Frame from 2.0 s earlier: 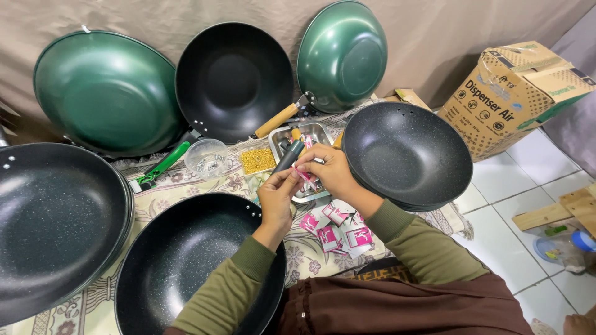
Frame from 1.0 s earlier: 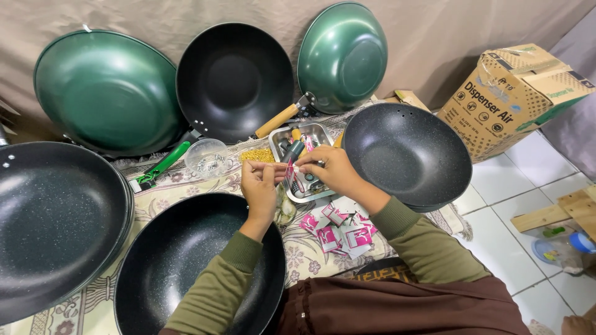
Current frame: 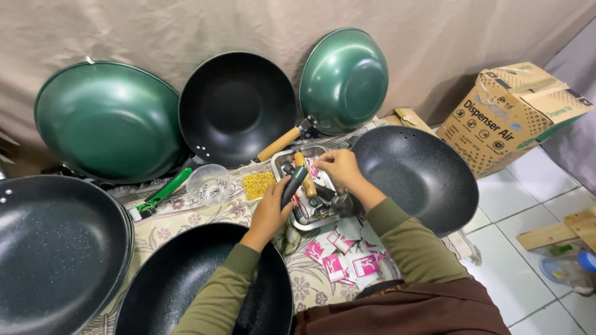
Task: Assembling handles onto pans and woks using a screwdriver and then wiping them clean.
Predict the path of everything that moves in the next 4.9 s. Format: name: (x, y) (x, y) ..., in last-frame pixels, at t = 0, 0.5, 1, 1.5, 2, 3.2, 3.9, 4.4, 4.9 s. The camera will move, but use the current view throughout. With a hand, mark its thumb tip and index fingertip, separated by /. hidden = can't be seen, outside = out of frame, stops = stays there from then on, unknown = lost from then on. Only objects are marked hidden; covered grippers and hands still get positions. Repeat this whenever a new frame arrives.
pink and white label tag: (315, 171) hidden hidden hidden hidden (296, 164) hidden hidden hidden
left hand: (294, 204)/(289, 176) (278, 200)/(272, 174) (282, 161)/(285, 164) (284, 160)/(284, 162) (283, 159)/(282, 165) (288, 154)/(288, 152) (288, 152)/(280, 147) (288, 152)/(278, 147) (289, 158)/(278, 150)
right hand: (315, 167)/(317, 165) (294, 163)/(295, 161) (290, 162)/(290, 159) (290, 162)/(290, 161) (291, 162)/(291, 160) (295, 159)/(294, 152) stops

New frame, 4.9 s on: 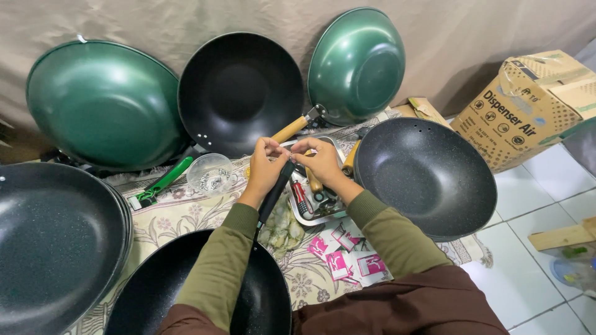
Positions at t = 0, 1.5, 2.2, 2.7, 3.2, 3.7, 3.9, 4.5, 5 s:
black wok with grey-green handle: (198, 302) (198, 302) (198, 302) (198, 302) (198, 302) (198, 302) (198, 302) (198, 302) (192, 318)
left hand: (289, 153)/(278, 145) (290, 156)/(289, 165) (289, 156)/(288, 165) (291, 156)/(284, 155) (292, 156)/(292, 155) (292, 156)/(290, 159) (291, 156)/(289, 159) (280, 156)/(275, 151) (271, 231)/(255, 216)
right hand: (290, 158)/(292, 146) (296, 155)/(296, 143) (293, 156)/(293, 141) (293, 155)/(295, 142) (292, 154)/(296, 143) (294, 154)/(295, 141) (294, 154)/(296, 142) (298, 147)/(301, 131) (283, 233)/(277, 213)

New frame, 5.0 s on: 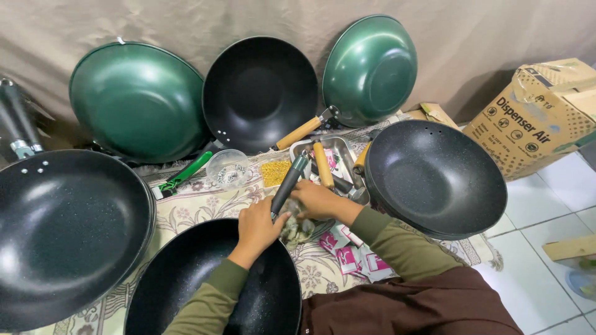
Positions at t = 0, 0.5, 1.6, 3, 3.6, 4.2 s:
black wok with grey-green handle: (213, 292) (213, 293) (218, 286) (218, 286) (219, 286) (245, 256)
pale green wiping cloth: (296, 223) (296, 219) (280, 182) (288, 163) (278, 191) (305, 159)
left hand: (289, 216)/(274, 202) (279, 210)/(269, 198) (283, 205)/(273, 201) (285, 201)/(273, 203) (285, 208)/(272, 209) (256, 191)/(247, 172)
right hand: (300, 219)/(295, 201) (298, 215)/(288, 203) (273, 182)/(273, 174) (283, 167)/(284, 157) (293, 198)/(276, 187) (314, 172)/(299, 158)

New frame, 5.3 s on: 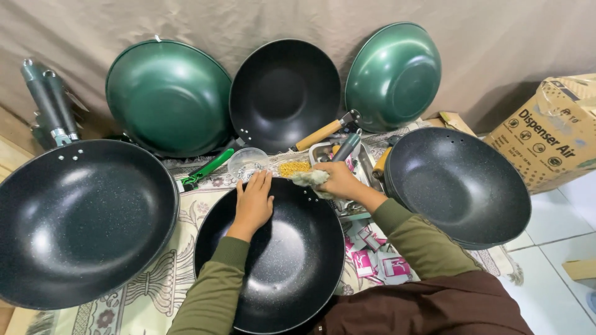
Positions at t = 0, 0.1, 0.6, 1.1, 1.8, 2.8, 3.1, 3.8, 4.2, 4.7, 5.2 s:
black wok with grey-green handle: (269, 255) (269, 256) (270, 255) (268, 255) (270, 254) (265, 245) (265, 246) (263, 245) (265, 248) (265, 251) (261, 244)
pale green wiping cloth: (315, 181) (306, 187) (292, 234) (300, 232) (311, 200) (279, 257) (302, 236) (249, 271) (328, 257) (314, 205) (233, 205)
left hand: (272, 198)/(270, 173) (271, 199)/(271, 173) (269, 203)/(271, 174) (320, 257)/(300, 220) (310, 219)/(322, 196) (272, 276)/(288, 252) (300, 252)/(314, 230) (260, 276)/(252, 268) (350, 270)/(336, 240) (325, 229)/(329, 198) (238, 232)/(241, 196)
right hand: (315, 190)/(309, 174) (310, 197)/(298, 176) (297, 255)/(275, 232) (340, 178)/(320, 168) (335, 174)/(324, 168) (341, 177)/(329, 169) (334, 182)/(328, 170) (339, 179)/(329, 171) (338, 179)/(330, 172) (339, 178)/(329, 172) (338, 185)/(329, 174)

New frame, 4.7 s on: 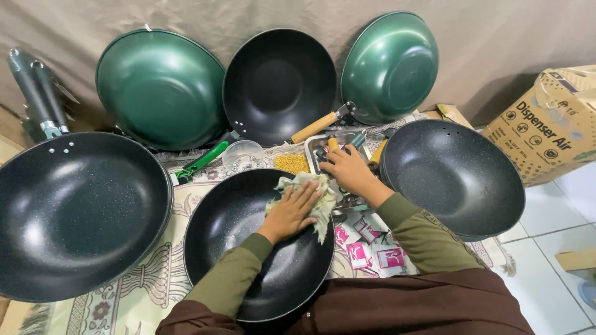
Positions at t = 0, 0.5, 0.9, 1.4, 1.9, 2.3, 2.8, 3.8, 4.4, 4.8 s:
pale green wiping cloth: (307, 199) (226, 199) (245, 265) (277, 244) (230, 239) (299, 256) (284, 199) (272, 259) (270, 198) (241, 219)
left hand: (318, 223)/(322, 191) (232, 227)/(234, 191) (237, 274)/(224, 283) (274, 260)/(289, 236) (245, 246)/(235, 231) (299, 275)/(304, 251) (281, 212)/(289, 190) (258, 264)/(263, 260) (267, 187)/(267, 189) (232, 210)/(225, 207)

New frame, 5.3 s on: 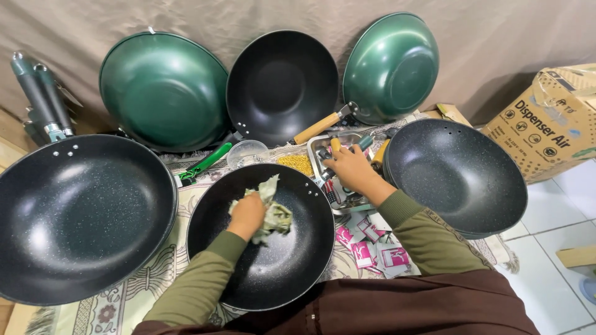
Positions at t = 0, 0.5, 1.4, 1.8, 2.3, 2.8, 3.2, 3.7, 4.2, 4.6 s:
pale green wiping cloth: (267, 211) (277, 217) (255, 181) (235, 262) (306, 234) (349, 133) (314, 167) (359, 142) (381, 144) (382, 129)
left hand: (265, 207)/(254, 203) (241, 194)/(239, 178) (229, 180)/(224, 169) (230, 180)/(223, 171) (229, 184)/(222, 171) (230, 186)/(222, 171) (230, 186)/(222, 171) (230, 186)/(222, 171) (229, 194)/(224, 171) (312, 199)/(296, 169)
right hand: (338, 171)/(327, 162) (291, 252)/(275, 216) (264, 210)/(253, 174) (229, 281)/(223, 256) (317, 239)/(313, 226) (353, 137)/(362, 132) (307, 174)/(314, 174) (358, 129)/(363, 130) (376, 137)/(373, 122) (373, 117)/(376, 102)

